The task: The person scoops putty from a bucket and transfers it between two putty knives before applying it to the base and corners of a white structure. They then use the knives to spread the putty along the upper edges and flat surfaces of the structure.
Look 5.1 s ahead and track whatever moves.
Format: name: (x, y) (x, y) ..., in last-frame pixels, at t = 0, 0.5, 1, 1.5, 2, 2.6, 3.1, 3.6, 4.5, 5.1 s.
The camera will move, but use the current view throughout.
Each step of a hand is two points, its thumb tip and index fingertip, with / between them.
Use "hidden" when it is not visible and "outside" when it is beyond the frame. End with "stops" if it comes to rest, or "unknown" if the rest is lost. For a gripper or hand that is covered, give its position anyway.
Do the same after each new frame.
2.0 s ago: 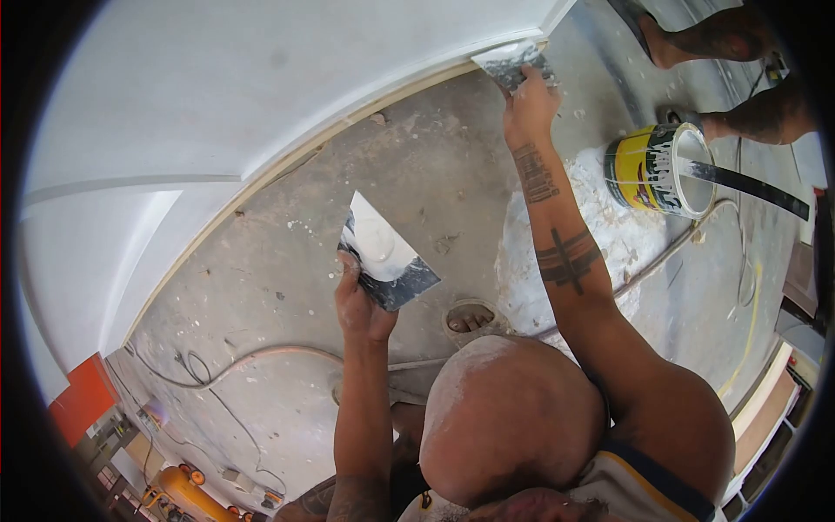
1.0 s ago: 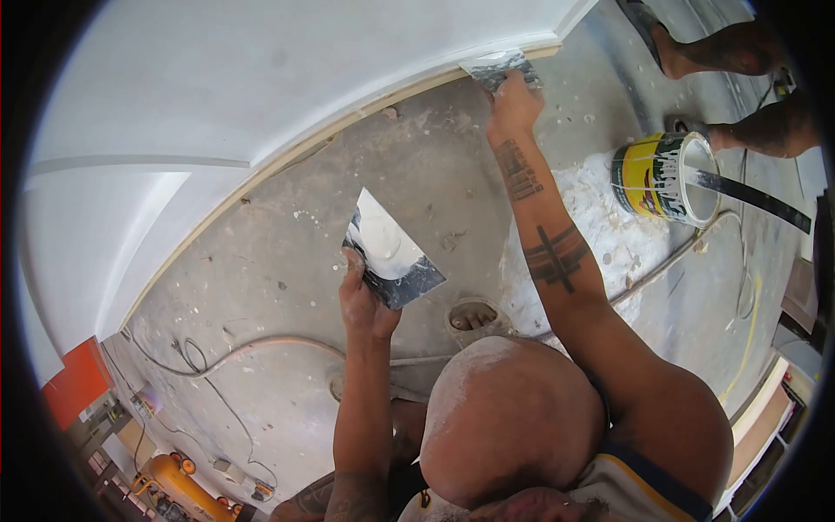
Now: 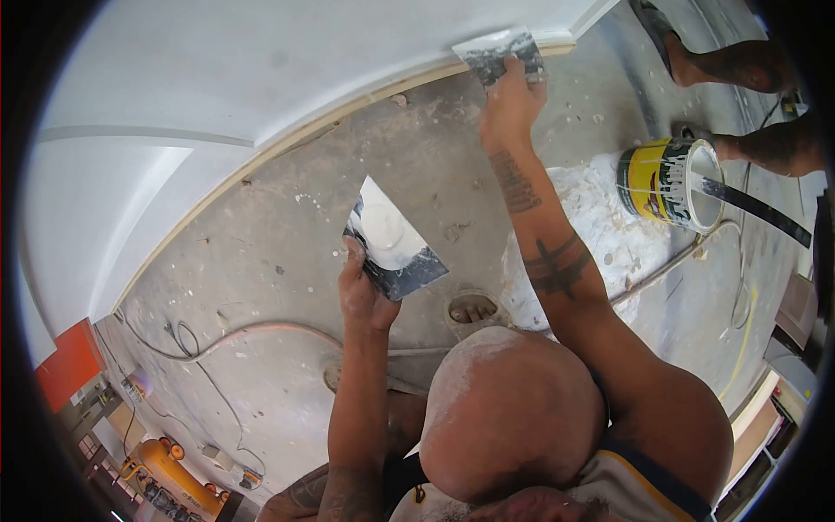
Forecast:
wide metal putty knife with a mound of white putty: (391, 240) (389, 243) (389, 243) (388, 243) (385, 245) (383, 245) (366, 251) (334, 218) (313, 235) (311, 244)
smaller putty-smeared metal putty knife: (498, 56) (483, 69) (465, 78) (457, 79) (447, 80) (428, 86) (385, 221) (453, 164) (415, 103) (397, 82)
left hand: (348, 239)/(374, 215) (348, 241)/(371, 217) (349, 241)/(370, 218) (346, 244)/(369, 220) (344, 244)/(366, 221) (343, 246)/(366, 222) (332, 241)/(353, 219) (296, 239)/(313, 208) (288, 263)/(297, 247) (284, 271)/(302, 262)
right hand: (508, 60)/(513, 52) (489, 65)/(489, 60) (474, 79)/(477, 72) (467, 77)/(471, 69) (452, 76)/(453, 70) (435, 85)/(431, 82) (400, 229)/(382, 207) (462, 170)/(454, 156) (420, 103)/(416, 97) (403, 90)/(399, 84)

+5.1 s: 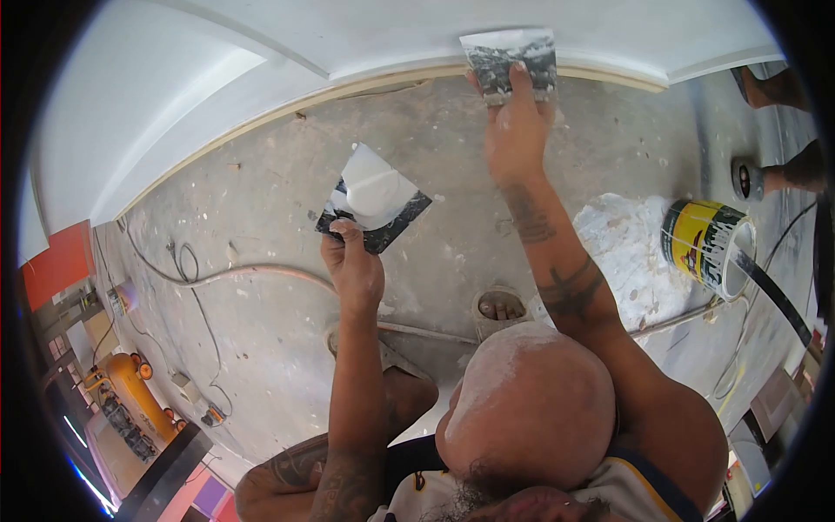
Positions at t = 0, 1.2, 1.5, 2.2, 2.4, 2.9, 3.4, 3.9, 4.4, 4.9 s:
wide metal putty knife with a mound of white putty: (373, 198) (357, 209) (352, 211) (334, 227) (322, 229) (313, 242) (313, 252) (308, 256) stops
smaller putty-smeared metal putty knife: (510, 64) (459, 85) (449, 71) (425, 69) (416, 101) (407, 87) (387, 96) (370, 102) (366, 95) (358, 99)
left hand: (335, 219)/(357, 215) (322, 229)/(342, 221) (319, 232)/(336, 226) (300, 252)/(316, 234) (288, 253)/(303, 232) (280, 267)/(292, 244) (279, 276)/(291, 253) (277, 281)/(288, 256) stops
right hand: (515, 74)/(510, 66) (461, 85)/(458, 76) (451, 79)/(448, 69) (424, 83)/(427, 73) (415, 99)/(417, 89) (404, 88)/(407, 79) (386, 97)/(391, 83) (366, 100)/(378, 83) (361, 95)/(368, 82) (355, 104)/(358, 94)

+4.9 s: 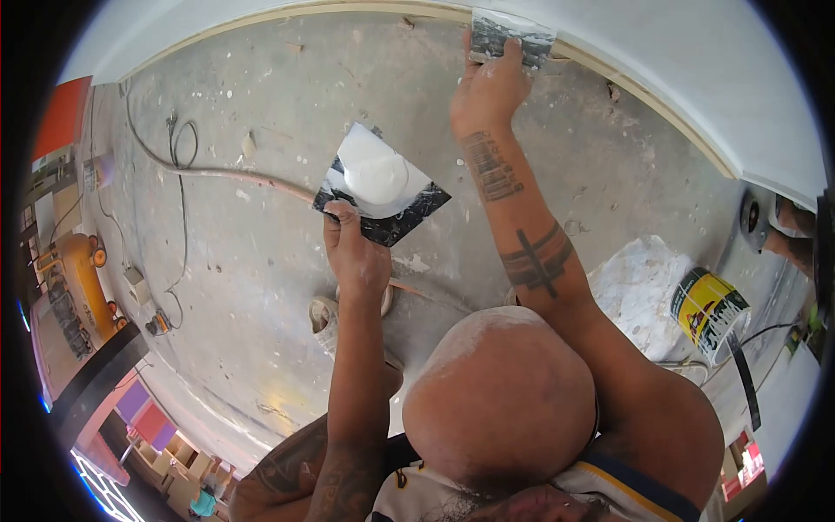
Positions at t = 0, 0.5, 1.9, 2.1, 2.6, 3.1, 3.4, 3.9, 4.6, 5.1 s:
wide metal putty knife with a mound of white putty: (380, 185) (380, 184) (423, 213) (458, 213) (511, 191) (537, 127) (583, 217) (550, 198) (553, 171) (569, 165)
smaller putty-smeared metal putty knife: (511, 39) (510, 36) (496, 183) (510, 214) (587, 170) (616, 216) (635, 160) (636, 183) (687, 387) hidden
left hand: (329, 202)/(349, 177) (332, 200)/(351, 179) (389, 194)/(417, 176) (426, 185)/(461, 167) (469, 148)/(505, 128) (478, 101)/(501, 77) (562, 170)/(572, 159) (507, 146)/(552, 135) (531, 123)/(562, 115) (523, 99)/(566, 118)
right hand: (511, 43)/(509, 35) (513, 34)/(513, 28) (501, 203)/(510, 169) (509, 251)/(491, 251) (597, 200)/(588, 172) (632, 221)/(624, 214) (661, 170)/(648, 162) (632, 235)/(611, 207) (714, 380)/(705, 368) (717, 354)/(710, 348)

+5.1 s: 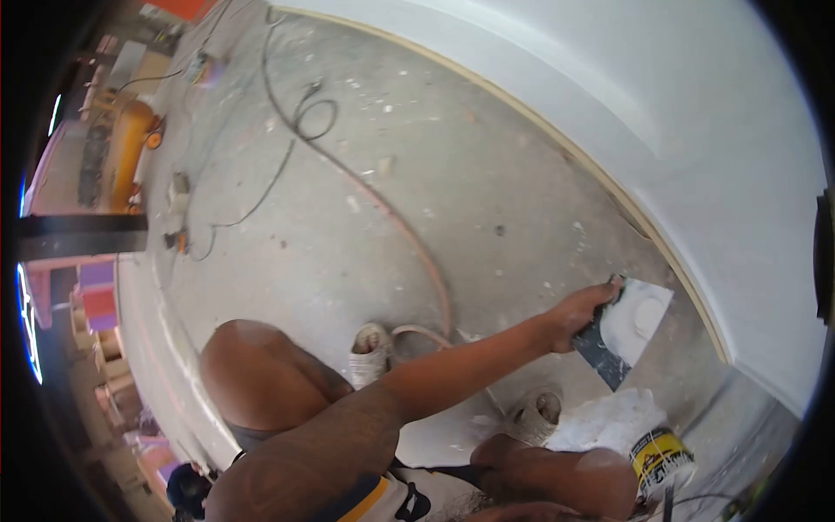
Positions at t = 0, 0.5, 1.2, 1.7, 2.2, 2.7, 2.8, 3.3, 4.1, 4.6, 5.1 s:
wide metal putty knife with a mound of white putty: (624, 329) (417, 231) (49, 251) (61, 143) hidden hidden hidden hidden hidden hidden outside
smaller putty-smeared metal putty knife: hidden hidden (364, 169) (309, 146) (117, 23) hidden hidden hidden hidden hidden (124, 13)
yellow putty bucket with a black stir stick: (661, 463) (627, 459) (403, 146) (360, 122) stops
left hand: (620, 277)/(635, 297) (371, 85)/(448, 142) (54, 218)/(70, 213) (65, 142)/(83, 128) unknown
right hand: (656, 499)/(652, 492) (631, 481)/(629, 470) (382, 146)/(362, 152) (319, 126)/(295, 140) (118, 19)/(125, 27) unknown

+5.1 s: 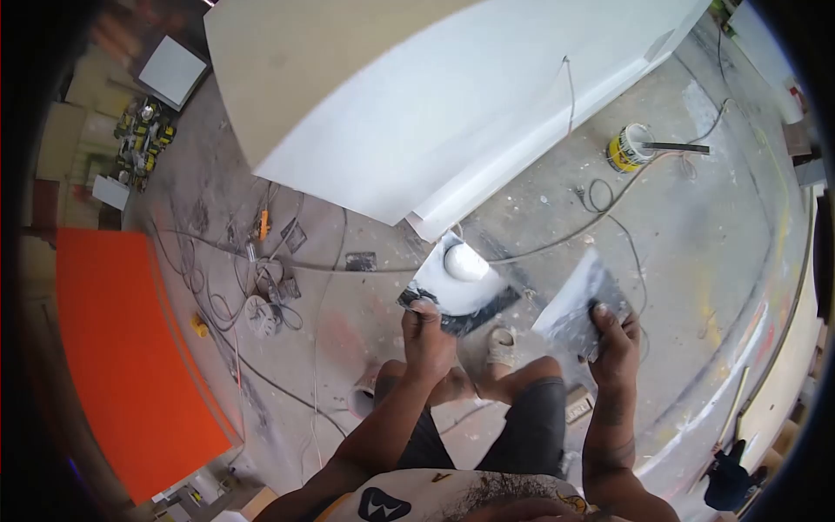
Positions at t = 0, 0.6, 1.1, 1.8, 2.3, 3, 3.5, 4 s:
wide metal putty knife with a mound of white putty: (457, 284) (462, 293) (455, 302) (449, 311) (442, 317) (429, 311) (418, 304) (436, 313)
smaller putty-smeared metal putty knife: (583, 308) (494, 295) (531, 172) (565, 61) (481, 69) (295, 203) (346, 288) (476, 301)
left hand: (414, 302)/(433, 290) (460, 305)/(468, 292) (426, 303)/(441, 287) (418, 312)/(441, 295) (413, 317)/(432, 301) (399, 313)/(421, 296) (399, 302)/(414, 291) (412, 303)/(431, 290)
right hand: (607, 301)/(598, 290) (507, 286)/(494, 283) (528, 184)/(527, 165) (560, 70)/(562, 49) (485, 94)/(489, 65) (341, 205)/(306, 207) (381, 291)/(354, 292) (489, 316)/(469, 305)

